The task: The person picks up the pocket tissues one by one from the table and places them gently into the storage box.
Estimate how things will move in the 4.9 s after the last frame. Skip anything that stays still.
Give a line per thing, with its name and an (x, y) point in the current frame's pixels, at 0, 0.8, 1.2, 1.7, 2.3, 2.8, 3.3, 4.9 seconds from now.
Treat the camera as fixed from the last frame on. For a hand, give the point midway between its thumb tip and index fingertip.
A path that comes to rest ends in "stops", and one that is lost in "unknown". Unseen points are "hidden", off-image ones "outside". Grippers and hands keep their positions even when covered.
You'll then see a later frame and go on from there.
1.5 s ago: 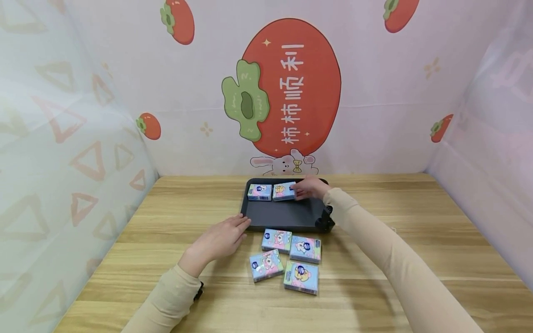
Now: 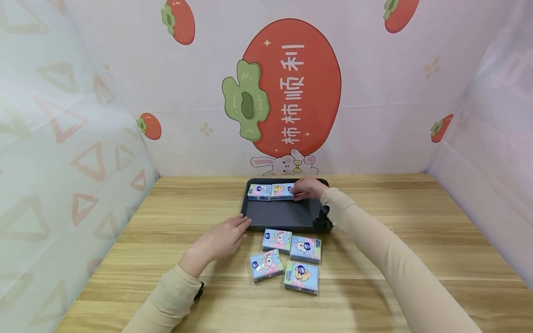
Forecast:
right hand: (287, 191) (287, 190) (287, 190) (287, 190) (288, 188) (291, 187) (292, 187) (290, 214)

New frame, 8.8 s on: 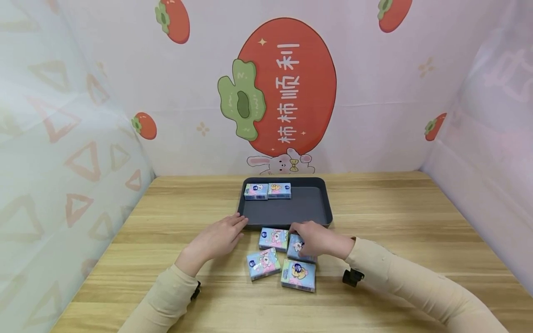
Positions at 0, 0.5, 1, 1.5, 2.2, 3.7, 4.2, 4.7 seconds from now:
blue tissue pack with white cartoon: (302, 248) (304, 248) (306, 248) (308, 247) (312, 246) (312, 226) (311, 219) (312, 211)
right hand: (290, 246) (291, 247) (294, 243) (295, 240) (300, 237) (311, 216) (313, 210) (315, 204)

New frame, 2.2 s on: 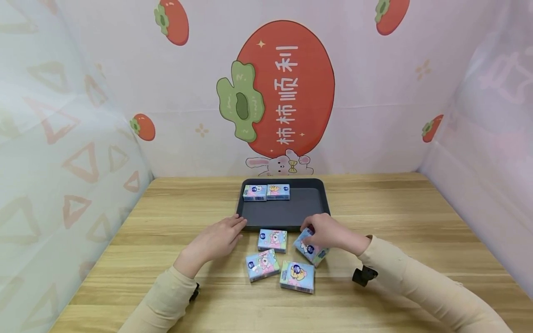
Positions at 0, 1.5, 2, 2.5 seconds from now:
blue tissue pack with white cartoon: (311, 247) (311, 227) (310, 219) (311, 212)
right hand: (299, 238) (310, 217) (312, 211) (314, 204)

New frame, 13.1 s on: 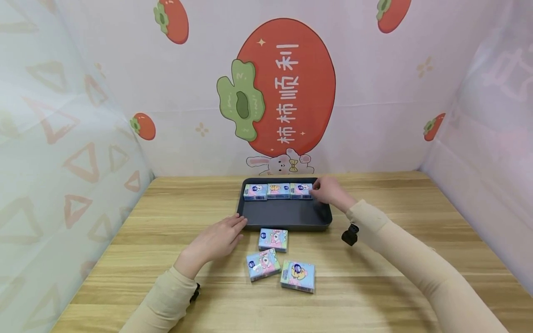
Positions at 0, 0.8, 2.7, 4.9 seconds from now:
right hand: (308, 192) (303, 206) (300, 245) (301, 277)

